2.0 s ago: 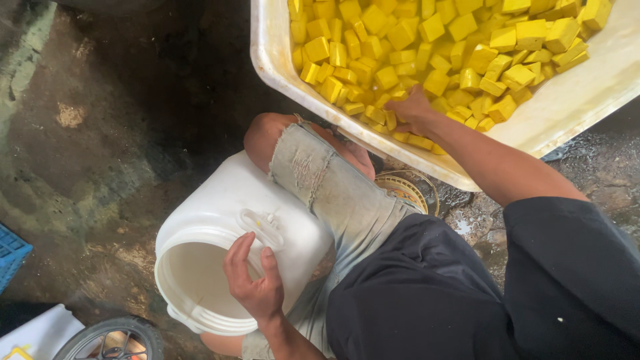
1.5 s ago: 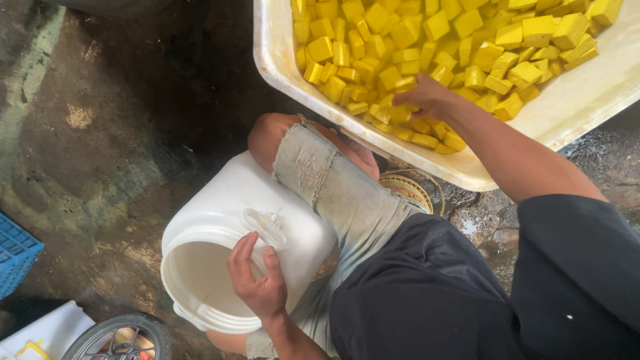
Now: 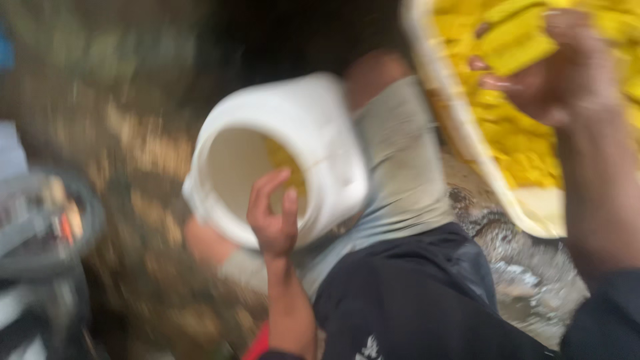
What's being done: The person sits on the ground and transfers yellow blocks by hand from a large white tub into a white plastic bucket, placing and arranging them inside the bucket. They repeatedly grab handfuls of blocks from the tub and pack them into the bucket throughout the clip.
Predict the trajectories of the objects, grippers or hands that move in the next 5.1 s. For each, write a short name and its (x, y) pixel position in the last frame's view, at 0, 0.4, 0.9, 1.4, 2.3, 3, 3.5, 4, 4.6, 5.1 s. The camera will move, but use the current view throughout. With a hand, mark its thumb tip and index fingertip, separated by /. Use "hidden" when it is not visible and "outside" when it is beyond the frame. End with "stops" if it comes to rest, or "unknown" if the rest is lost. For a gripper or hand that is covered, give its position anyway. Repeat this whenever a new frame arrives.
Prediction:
white plastic bucket: (275, 162) (269, 166) (247, 152) (218, 163) (215, 168) (218, 166) (221, 165) (221, 166) (266, 161) (271, 158)
handful of yellow blocks: (517, 40) (260, 199) hidden hidden hidden hidden hidden hidden hidden hidden
left hand: (291, 191)/(285, 177) (204, 224)/(191, 211) (229, 220)/(212, 207) (226, 215)/(209, 202) (224, 216)/(206, 203) (225, 217)/(206, 204) (226, 216)/(206, 204) (226, 214)/(207, 203) (220, 227)/(212, 211) (213, 212)/(186, 207)
right hand: (544, 37)/(513, 12) (289, 207)/(265, 189) (315, 191)/(308, 184) (320, 179)/(315, 171) (310, 171)/(308, 165) (314, 174)/(313, 169) (344, 184)/(345, 179) (348, 176)/(349, 172) (303, 180)/(305, 175) unknown

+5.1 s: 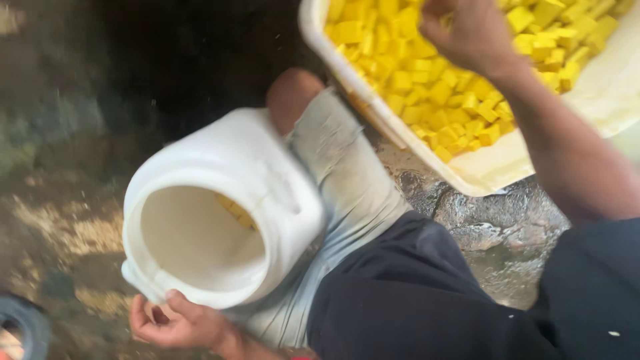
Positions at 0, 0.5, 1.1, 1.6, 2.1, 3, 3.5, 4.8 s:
white plastic bucket: (222, 210) (242, 199) (239, 200) (234, 198) (233, 197) (233, 199) (232, 201) (220, 218)
handful of yellow blocks: hidden hidden hidden hidden hidden (423, 54) (419, 71) (444, 18)
left hand: (175, 289)/(142, 295) (297, 216)/(252, 194) (294, 217)/(254, 197) (293, 216)/(256, 197) (296, 214)/(260, 195) (306, 208)/(273, 191) (309, 208)/(278, 191) (242, 272)/(216, 261)

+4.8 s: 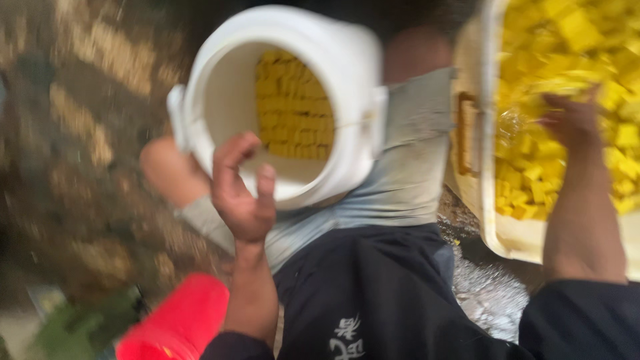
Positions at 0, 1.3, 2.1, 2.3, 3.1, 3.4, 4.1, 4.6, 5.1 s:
white plastic bucket: (282, 106) (239, 97) (246, 98) (248, 96) (249, 95) (251, 95) (253, 96) (259, 96) (259, 97)
left hand: (268, 168)/(250, 142) (221, 177)/(190, 156) (221, 179)/(189, 156) (219, 178)/(185, 156) (221, 179)/(187, 157) (219, 178)/(185, 157) stops
right hand: (527, 119)/(530, 88) (308, 164)/(296, 160) (298, 166)/(289, 161) (293, 171)/(284, 166) (293, 168)/(287, 165) (298, 157)/(293, 153) (296, 160)/(293, 156) (290, 166)/(289, 162) (291, 162)/(290, 158)

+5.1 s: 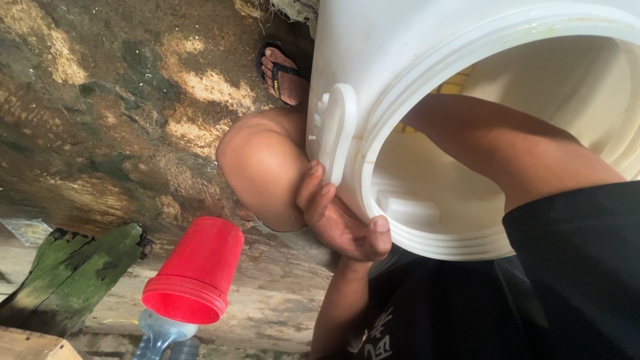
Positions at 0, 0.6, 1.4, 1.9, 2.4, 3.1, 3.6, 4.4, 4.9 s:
white plastic bucket: (480, 118) (475, 118) (471, 118) (438, 109) (466, 118) (597, 173) (602, 172) (599, 162) (603, 163)
left hand: (379, 219)/(327, 183) (379, 219)/(327, 184) (378, 219)/(327, 184) (346, 201)/(288, 163) (395, 213)/(355, 184) (561, 228)/(601, 198) (565, 223)/(603, 195) (561, 217)/(596, 190) (566, 215)/(600, 191)
right hand: (368, 129)/(362, 120) (366, 141)/(362, 131) (375, 130)/(375, 120) (350, 133)/(349, 112) outside (596, 150)/(621, 153) (547, 135)/(577, 122) outside outside

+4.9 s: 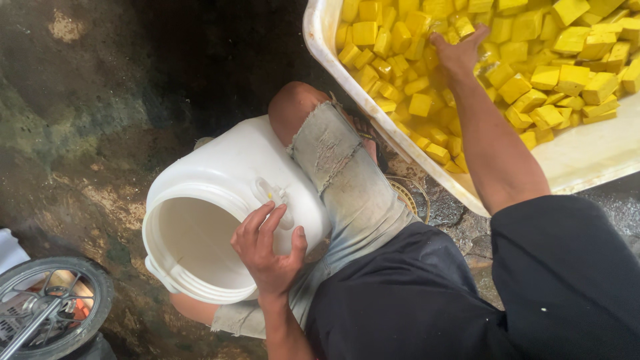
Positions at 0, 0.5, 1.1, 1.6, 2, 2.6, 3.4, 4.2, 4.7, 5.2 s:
white plastic bucket: (234, 211) (230, 212) (226, 214) (217, 222) (227, 216) (217, 225) (228, 216) (229, 213) (236, 215) (224, 221)
handful of yellow blocks: (458, 29) (455, 34) (439, 39) (449, 30) (358, 127) (259, 231) hidden hidden hidden hidden
left hand: (298, 228)/(282, 209) (299, 227)/(282, 208) (295, 224)/(280, 206) (248, 266)/(238, 252) (192, 287)/(169, 280) (196, 298)/(185, 277) (201, 302)/(193, 289) (199, 301)/(193, 288) (197, 295)/(191, 283) (205, 286)/(181, 275)
right hand: (430, 31)/(480, 11) (431, 40)/(482, 17) (411, 41)/(468, 16) (423, 42)/(472, 5) (253, 191)/(194, 109) (277, 228)/(264, 227) (264, 232)/(268, 227) (268, 240)/(271, 236) (246, 256)/(248, 248) unknown

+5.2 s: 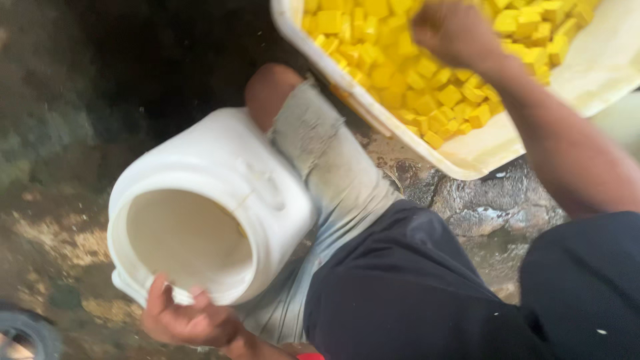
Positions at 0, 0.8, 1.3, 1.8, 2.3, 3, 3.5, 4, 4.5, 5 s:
white plastic bucket: (210, 208) (222, 196) (224, 196) (224, 194) (221, 195) (222, 194) (221, 197) (224, 195) (216, 204) (212, 207)
handful of yellow blocks: hidden hidden (451, 54) (506, 38) (519, 36) (498, 31) (491, 37) (451, 41) (451, 27) (337, 37)
left hand: (196, 283)/(163, 276) (273, 205)/(246, 184) (275, 204)/(248, 183) (278, 202)/(253, 182) (281, 201)/(256, 181) (283, 199)/(257, 180) (283, 200)/(259, 180) (284, 200)/(259, 180) (276, 216)/(253, 199) (187, 288)/(157, 291)

